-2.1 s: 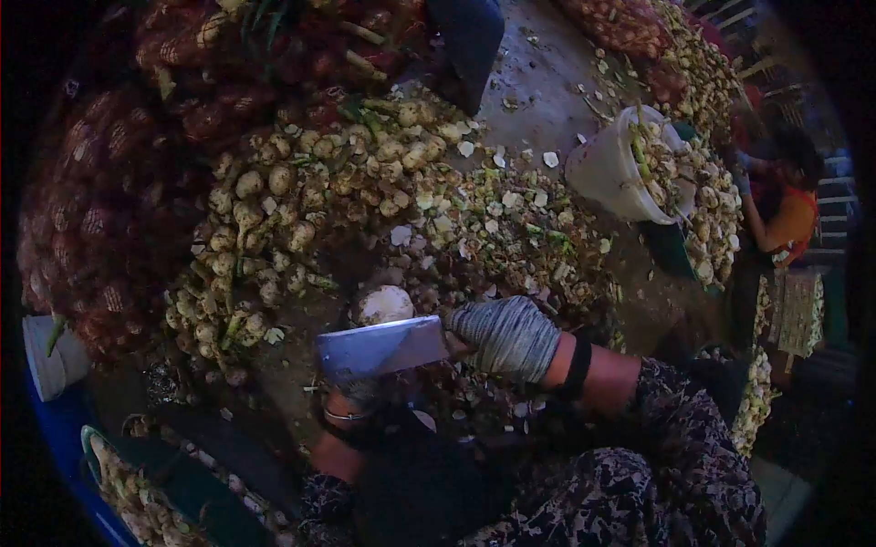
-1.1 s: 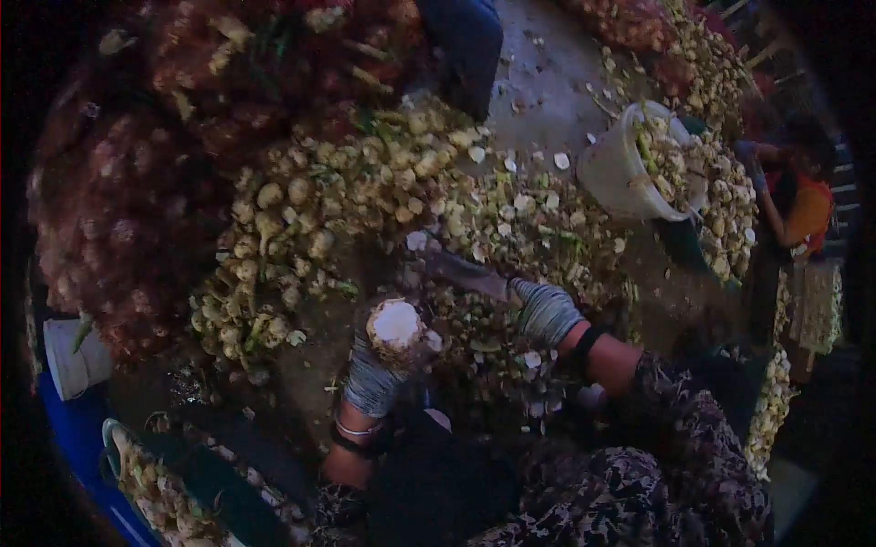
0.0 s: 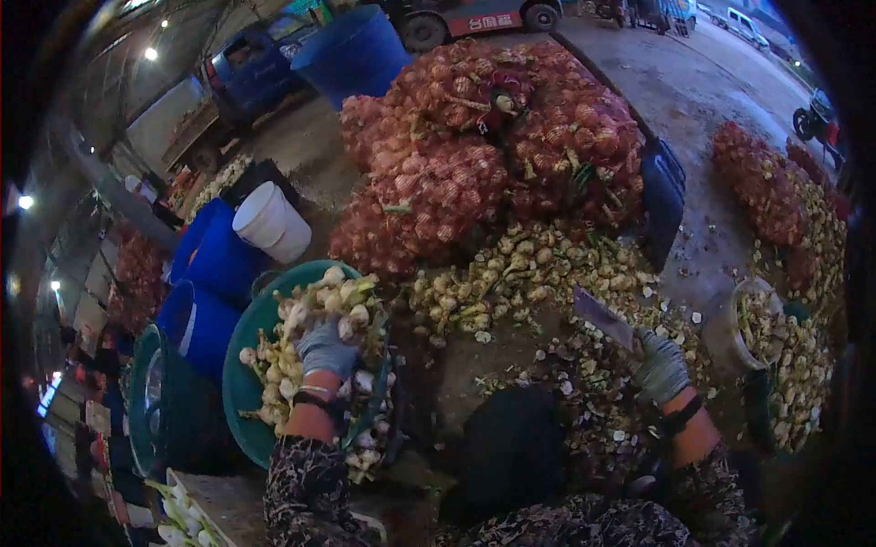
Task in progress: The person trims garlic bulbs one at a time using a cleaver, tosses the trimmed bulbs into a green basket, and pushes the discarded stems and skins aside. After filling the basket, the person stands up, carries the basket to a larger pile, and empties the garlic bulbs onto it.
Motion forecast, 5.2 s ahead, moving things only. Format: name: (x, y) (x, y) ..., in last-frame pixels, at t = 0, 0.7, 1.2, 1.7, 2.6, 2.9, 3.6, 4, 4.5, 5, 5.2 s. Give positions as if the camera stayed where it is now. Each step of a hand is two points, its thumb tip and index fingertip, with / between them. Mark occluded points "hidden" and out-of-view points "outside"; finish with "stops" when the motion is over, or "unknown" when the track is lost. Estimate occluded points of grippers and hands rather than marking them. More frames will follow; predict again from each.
steel cleaver: (604, 319) (639, 338) (627, 340) (551, 340) (821, 199) (761, 261) (592, 348) (623, 325) (650, 306) (652, 276) (643, 281)
green basket of garlic: (304, 366) (308, 364) (309, 361) (309, 361) (329, 353) (321, 353) (290, 360) stops
left hand: (356, 336)/(328, 310) (296, 358)/(268, 334) (356, 303)/(344, 275) (377, 341)/(364, 307) (324, 310)/(318, 294) (383, 317)/(382, 295) (444, 294)/(437, 276) (507, 363)/(493, 354) (583, 326)/(587, 307) (595, 261)/(597, 248) (604, 266)/(606, 248)
right hand: (628, 350)/(633, 341) (672, 364)/(674, 355) (660, 366)/(664, 360) (594, 352)/(595, 343) unknown

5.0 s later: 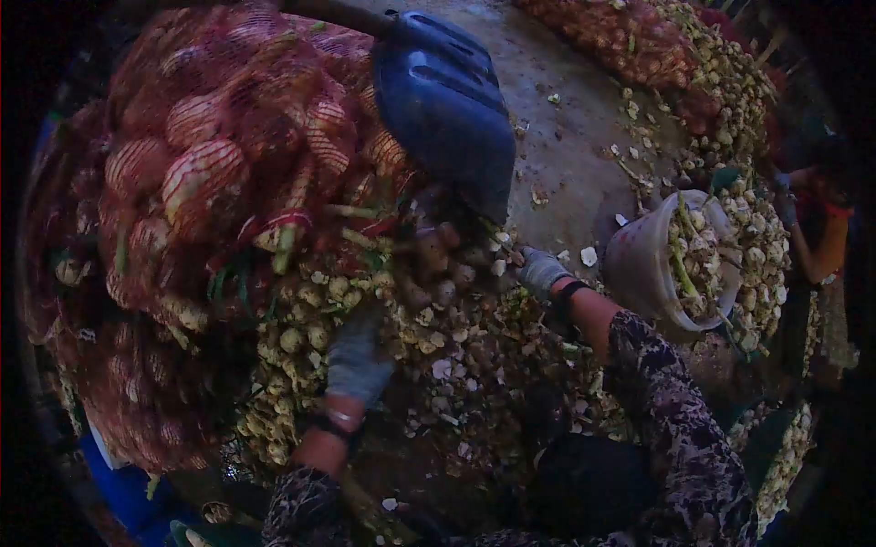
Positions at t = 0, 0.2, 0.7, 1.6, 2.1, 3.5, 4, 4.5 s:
steel cleaver: (495, 239) (484, 249) (481, 252) (473, 259) (512, 316) (470, 397) (472, 424) (457, 496)
bunch of untrimmed garlic: (441, 263) (440, 267) (418, 375) (435, 415) stops
garlic bulb: hidden hidden hidden hidden hidden (466, 461) (457, 435) (449, 440)
left hand: (389, 333)/(380, 304) (410, 306)/(397, 271) (390, 393)/(385, 370) (246, 520)/(228, 475) (462, 345)/(450, 323) (427, 465)/(432, 445) (473, 460)/(475, 444) (464, 451)/(478, 435)
right hand: (511, 264)/(517, 252) (494, 266)/(491, 251) (457, 372)/(438, 356) (492, 308)/(494, 287) (543, 354)/(544, 327) (500, 447)/(492, 418) (511, 452)/(503, 424) (529, 462)/(515, 457)

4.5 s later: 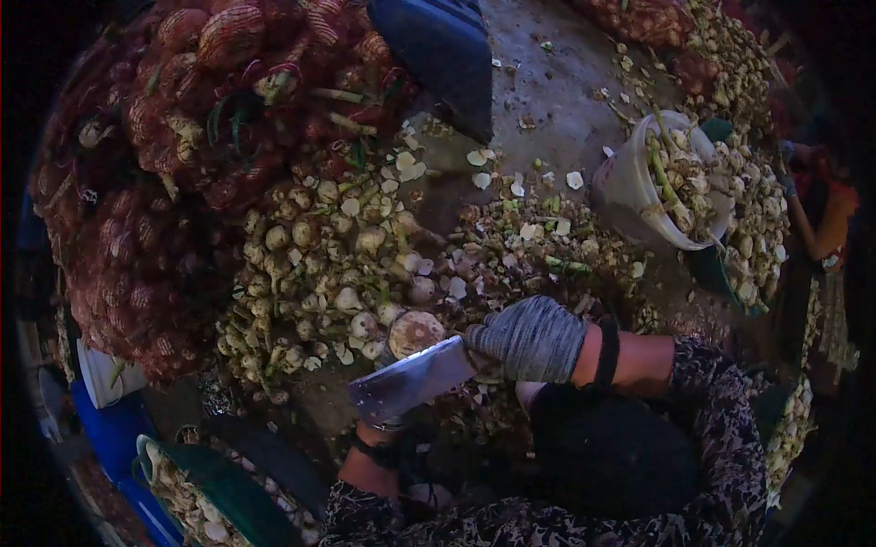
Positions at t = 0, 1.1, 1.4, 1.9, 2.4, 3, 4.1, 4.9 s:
steel cleaver: (412, 382) (402, 438) (384, 428) (444, 279) (461, 264) (428, 291) (405, 382) (480, 259)
garlic bulb: (416, 335) (378, 412) (381, 375) (250, 466) hidden hidden hidden hidden
garlic bulb: hidden hidden hidden hidden hidden (337, 303) (410, 338) (418, 362)
left hand: (431, 350)/(447, 334) (402, 432)/(407, 395) (412, 394)/(430, 377) (312, 494)/(286, 447) (278, 354)/(283, 338) (351, 311)/(346, 289) (420, 351)/(411, 323) (447, 365)/(425, 338)
right hand: (495, 348)/(480, 340) (474, 382)/(448, 370) (466, 390)/(446, 374) (504, 304)/(496, 284) (505, 296)/(511, 282) (492, 311)/(491, 293) (487, 352)/(482, 337) (502, 294)/(505, 275)

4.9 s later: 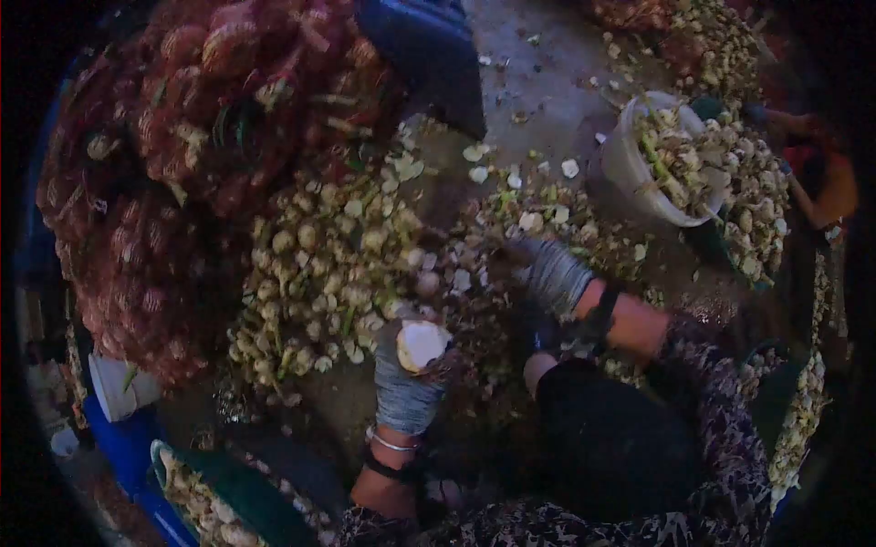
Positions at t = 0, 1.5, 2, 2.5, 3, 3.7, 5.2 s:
steel cleaver: (479, 246) (466, 281) (423, 305) (383, 386) (411, 379) (399, 289) (435, 295)
garlic bulb: hidden hidden (356, 322) (386, 344) (399, 345) (434, 328) hidden
left hand: (451, 347)/(429, 322) (366, 345)/(356, 325) (371, 330)/(360, 309) (425, 358)/(422, 327) (410, 359)/(415, 330) (440, 343)/(415, 313) (385, 294)/(360, 269)
right hand: (503, 279)/(505, 261) (507, 304)/(511, 286) (488, 320)/(486, 301) (465, 356)/(450, 348) (467, 328)/(455, 318) (449, 340)/(436, 285) (503, 306)/(499, 291)

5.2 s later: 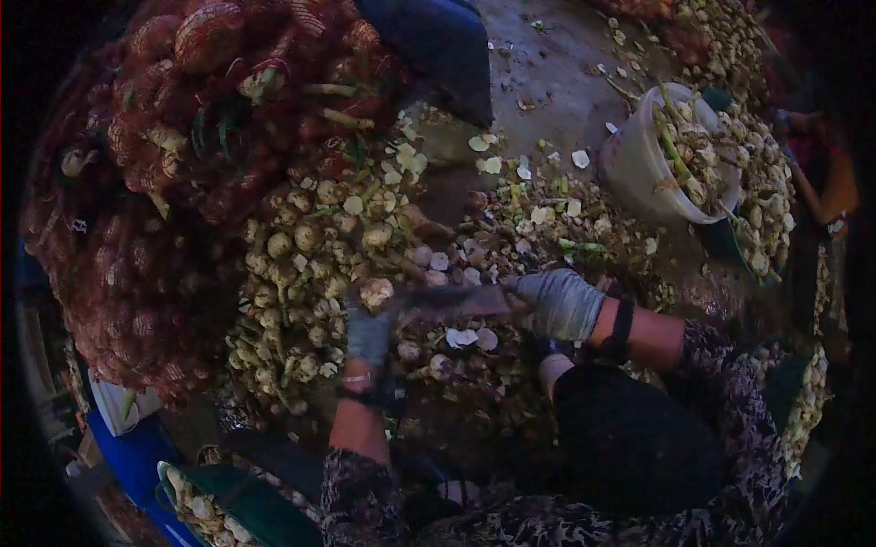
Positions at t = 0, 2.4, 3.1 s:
steel cleaver: (449, 302) (472, 264) (428, 340)
left hand: (392, 298)/(364, 271) (300, 390)/(288, 364) (426, 330)/(430, 313)
right hand: (522, 312)/(517, 296) (523, 293)/(518, 275) (501, 336)/(492, 317)

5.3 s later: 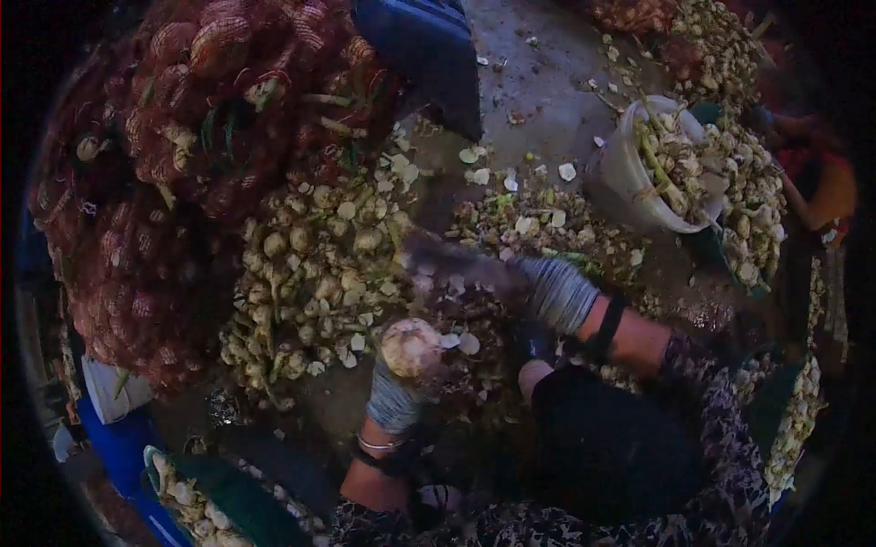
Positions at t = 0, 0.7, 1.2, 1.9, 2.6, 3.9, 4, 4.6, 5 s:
steel cleaver: (458, 261) (425, 377) (452, 271) (423, 385) (460, 249) (448, 297) (422, 301) (417, 297) (415, 377)
garlic bulb: hidden hidden hidden hidden hidden (407, 363) (418, 359) (415, 338) (423, 338)
left hand: (450, 356)/(443, 333) (439, 372)/(435, 350) (445, 371)/(449, 345) (437, 382)/(443, 358) (157, 496)/(137, 465) (425, 371)/(417, 349) (439, 371)/(428, 344) (435, 355)/(431, 321) (395, 352)/(375, 362)
right hand: (520, 292)/(508, 274) (498, 341)/(478, 328) (514, 286)/(507, 272) (498, 346)/(473, 333) (507, 285)/(504, 263) (498, 327)/(495, 307) (476, 340)/(477, 311) (474, 321)/(474, 297) (499, 346)/(481, 338)

